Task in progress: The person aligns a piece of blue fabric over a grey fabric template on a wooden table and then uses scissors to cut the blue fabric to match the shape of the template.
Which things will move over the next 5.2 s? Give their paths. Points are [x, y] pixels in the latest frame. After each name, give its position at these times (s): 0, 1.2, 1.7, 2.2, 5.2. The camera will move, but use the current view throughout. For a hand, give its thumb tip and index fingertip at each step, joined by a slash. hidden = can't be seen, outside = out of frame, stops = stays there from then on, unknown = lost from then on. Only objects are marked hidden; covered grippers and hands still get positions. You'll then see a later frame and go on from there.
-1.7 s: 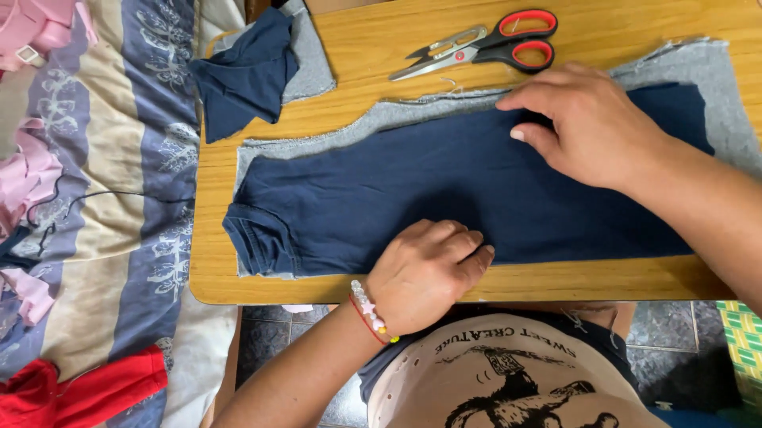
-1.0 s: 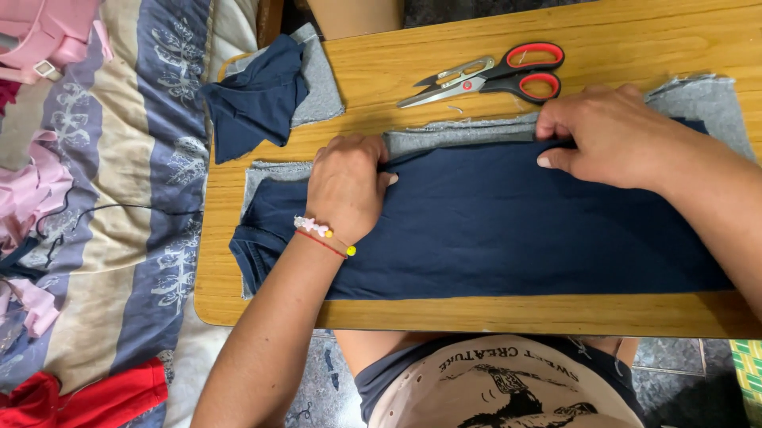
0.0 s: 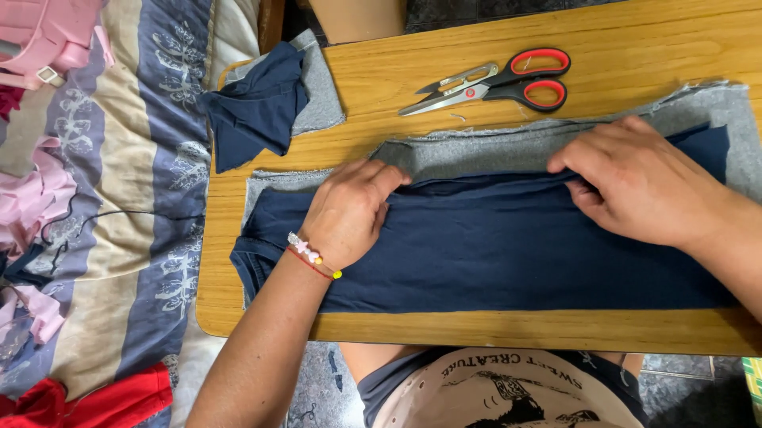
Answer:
navy blue folded shirt fabric: [482, 241] [500, 191] [489, 153] stops
left hand: [373, 199]/[406, 179] [461, 302]/[477, 236] [281, 284]/[259, 239] [281, 233]/[265, 194] [261, 145]/[262, 150]
right hand: [575, 186]/[555, 167] [528, 297]/[498, 228] unknown

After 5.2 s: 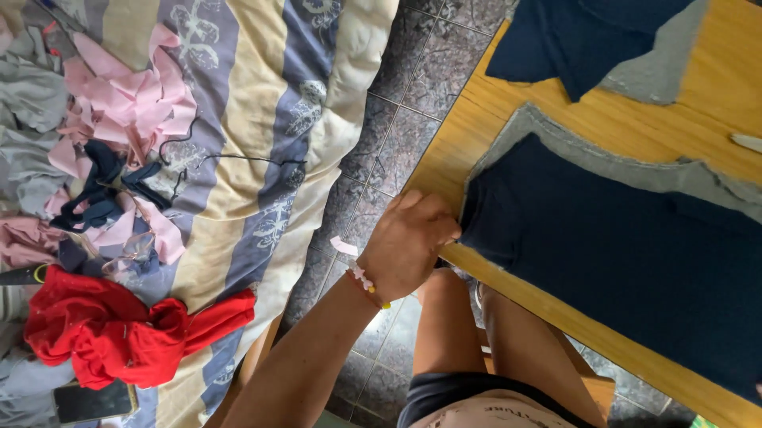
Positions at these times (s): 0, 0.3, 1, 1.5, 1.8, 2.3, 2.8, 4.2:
navy blue folded shirt fabric: [643, 256] [643, 256] [674, 283] [669, 289] [678, 288] [675, 284] [687, 281] [697, 285]
left hand: [456, 234]/[452, 234] [481, 196]/[462, 189] [497, 182]/[483, 146] [519, 173]/[495, 160] [510, 173]/[516, 159] [520, 167]/[499, 164] [480, 153]/[493, 143] [602, 296]/[631, 207]

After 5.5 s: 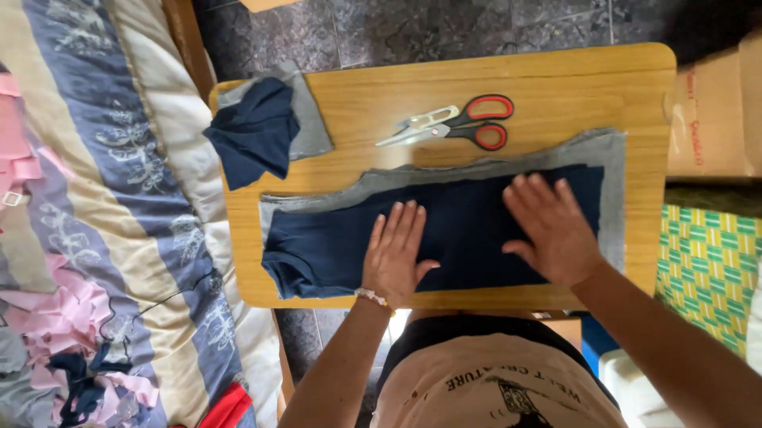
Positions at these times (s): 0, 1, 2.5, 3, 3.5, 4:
red and black handled scissors: [448, 130] [476, 130] [657, 117] [596, 74] [628, 67] outside
left hand: [437, 263]/[421, 208] [436, 271]/[408, 209] [597, 198]/[515, 178] [641, 172]/[555, 165] [683, 159]/[596, 151] [559, 206]/[515, 267]
right hand: [502, 241]/[513, 182] [512, 141]/[512, 118] [700, 147]/[685, 136] [661, 81]/[640, 75] [699, 60]/[683, 57] outside

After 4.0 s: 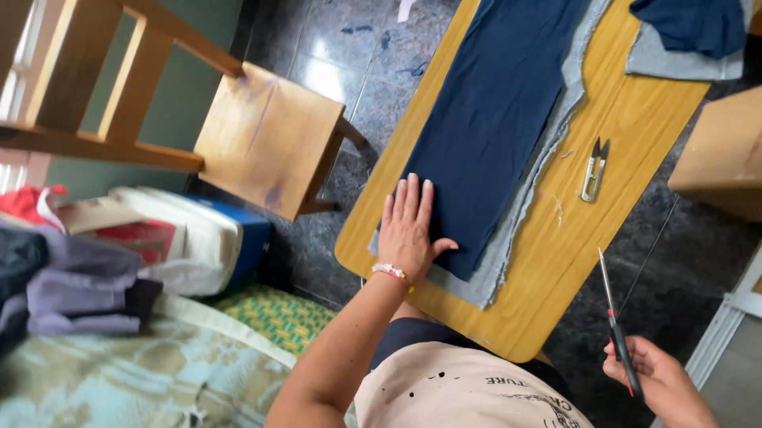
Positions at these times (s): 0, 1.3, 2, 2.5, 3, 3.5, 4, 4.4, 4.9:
navy blue folded shirt fabric: [500, 107] [475, 121] [484, 124] stops
red and black handled scissors: [614, 323] [560, 232] [577, 255] [609, 293] [546, 308] [527, 308] [513, 305] [512, 306] [506, 303]
left hand: [457, 243]/[426, 184] [369, 226]/[375, 229] [421, 252]/[385, 204] [517, 334]/[485, 270] [498, 321]/[497, 311] [469, 289]/[467, 287] [469, 299]/[469, 298] [472, 299]/[476, 302] [472, 299]/[476, 303]
right hand: [602, 366]/[603, 353] [548, 279]/[579, 268] [560, 299]/[576, 281] [635, 336]/[633, 321] [570, 338]/[584, 331] [550, 339]/[563, 334] [533, 334]/[552, 332] [532, 338]/[554, 336] [522, 331]/[544, 330]

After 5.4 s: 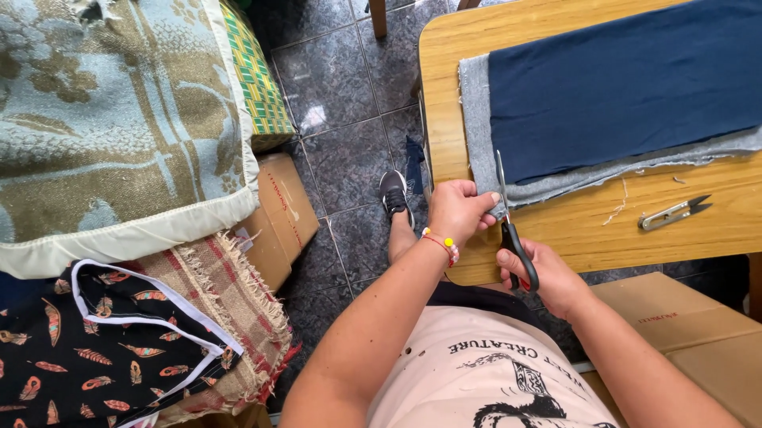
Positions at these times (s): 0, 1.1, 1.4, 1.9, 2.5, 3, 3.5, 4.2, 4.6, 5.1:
red and black handled scissors: [507, 221] [507, 196] [507, 195] [506, 182] [502, 169] [503, 155] [500, 142] [499, 114] [499, 107] [496, 93]
right hand: [494, 249]/[504, 264] [497, 222]/[502, 243] [495, 222]/[505, 242] [490, 209]/[503, 231] [489, 194]/[501, 219] [491, 179]/[502, 204] [487, 166]/[501, 194] [488, 132]/[497, 171] [488, 124]/[496, 163] [489, 110]/[495, 151]

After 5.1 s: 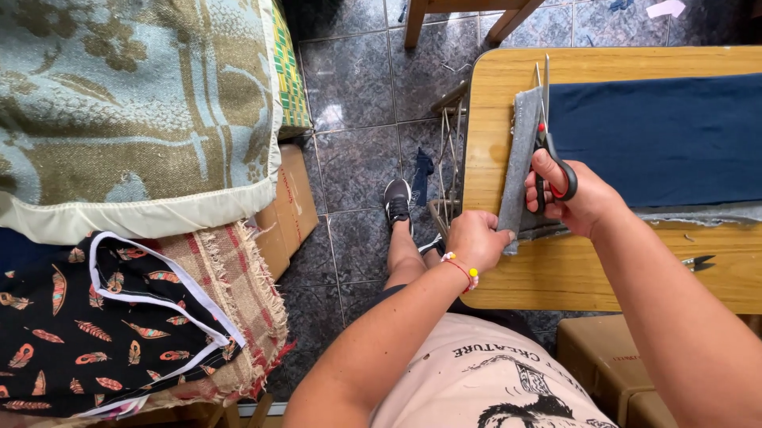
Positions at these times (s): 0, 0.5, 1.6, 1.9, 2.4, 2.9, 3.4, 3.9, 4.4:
red and black handled scissors: [543, 132] [547, 124] [674, 394] [623, 394] [585, 390] [566, 406] [460, 311] [441, 226] [488, 220]
narrow grey fabric strip: [518, 170] [512, 175] hidden hidden [656, 316] [656, 316] hidden hidden hidden
left hand: [510, 237]/[504, 238] [508, 240]/[498, 244] [573, 193]/[586, 200] [555, 216]/[582, 232] [542, 270]/[625, 230] [582, 306]/[663, 280] [609, 252]/[686, 234] [478, 178]/[551, 209] [479, 179]/[545, 210]
right hand: [534, 147]/[531, 186] [545, 143]/[537, 178] [652, 382]/[615, 376] [597, 378]/[568, 374] [561, 376]/[541, 376] [542, 395]/[524, 392] [434, 307]/[430, 303] [421, 210]/[406, 221] [474, 204]/[450, 211]

